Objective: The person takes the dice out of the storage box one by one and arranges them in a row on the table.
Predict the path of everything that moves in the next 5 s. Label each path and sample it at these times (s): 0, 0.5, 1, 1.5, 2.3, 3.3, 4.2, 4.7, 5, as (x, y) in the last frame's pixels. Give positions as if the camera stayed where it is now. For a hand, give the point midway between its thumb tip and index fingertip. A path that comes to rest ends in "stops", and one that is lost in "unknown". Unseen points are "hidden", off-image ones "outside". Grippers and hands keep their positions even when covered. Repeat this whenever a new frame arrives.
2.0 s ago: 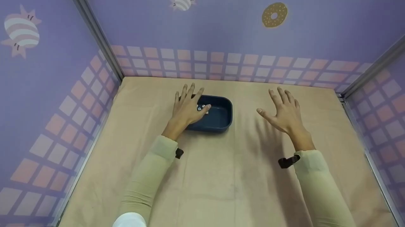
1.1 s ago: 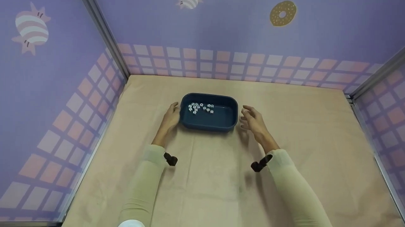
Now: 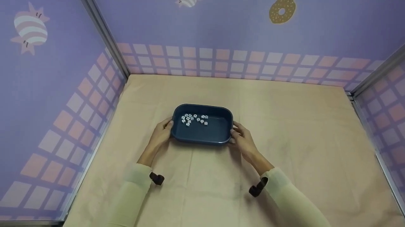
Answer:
small white die: (206, 124) (206, 124) (206, 124) (206, 124) (206, 124) (206, 124) (197, 134) (199, 135) (197, 140)
left hand: (171, 116) (172, 116) (172, 116) (172, 113) (175, 107) stops
right hand: (229, 123) (230, 123) (229, 123) (229, 124) (207, 114) (203, 121) (203, 125) stops

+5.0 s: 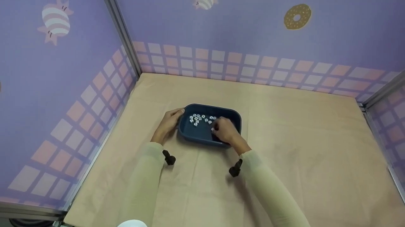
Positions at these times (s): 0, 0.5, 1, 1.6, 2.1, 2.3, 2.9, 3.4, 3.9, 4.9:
small white die: (213, 129) (213, 130) (214, 131) (213, 129) (236, 118) (251, 121) (251, 134) stops
right hand: (210, 126) (211, 127) (211, 128) (211, 126) (233, 116) (247, 119) (249, 133) (248, 133) (249, 129) (211, 111)

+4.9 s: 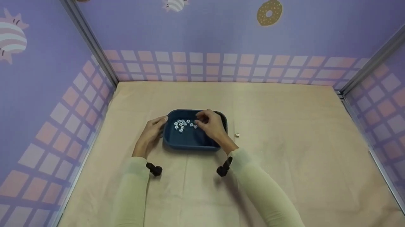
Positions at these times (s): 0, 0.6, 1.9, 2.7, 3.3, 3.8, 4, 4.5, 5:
small white die: (195, 126) (195, 126) (195, 129) (223, 116) (241, 132) (240, 135) stops
right hand: (194, 116) (193, 124) (193, 127) (220, 115) (239, 130) (238, 133) (237, 133) (236, 133) (236, 130)

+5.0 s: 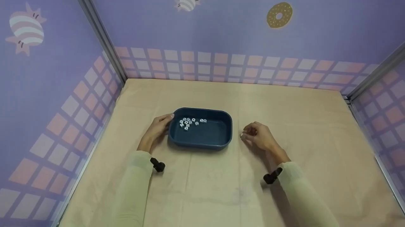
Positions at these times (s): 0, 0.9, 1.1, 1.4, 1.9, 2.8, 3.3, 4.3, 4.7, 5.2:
small white die: (205, 120) (205, 120) (205, 120) (205, 121) (205, 121) (202, 128) (202, 130) (240, 119) (249, 130) (249, 136)
right hand: (241, 130) (206, 110) (204, 113) (202, 116) (202, 118) (200, 126) (200, 127) (237, 118) (247, 130) (247, 134)

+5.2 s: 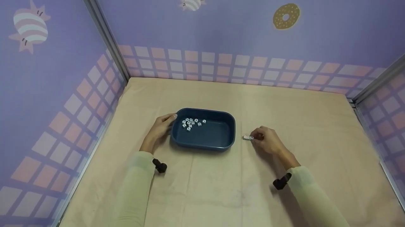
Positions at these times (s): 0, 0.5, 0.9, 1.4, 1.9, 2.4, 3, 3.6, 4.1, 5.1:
small white die: (204, 121) (204, 121) (204, 121) (204, 121) (204, 121) (204, 121) (204, 121) (205, 126) (205, 128) (234, 122)
right hand: (249, 136) (248, 136) (248, 136) (243, 123) (214, 111) (202, 116) (201, 118) (202, 124) (203, 126) (231, 120)

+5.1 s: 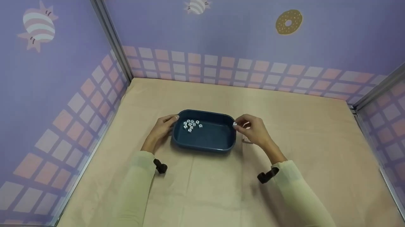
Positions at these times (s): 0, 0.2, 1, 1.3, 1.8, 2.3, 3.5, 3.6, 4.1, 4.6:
small white die: (235, 124) (247, 127) (256, 141) stops
right hand: (232, 122) (245, 125) (254, 140) stops

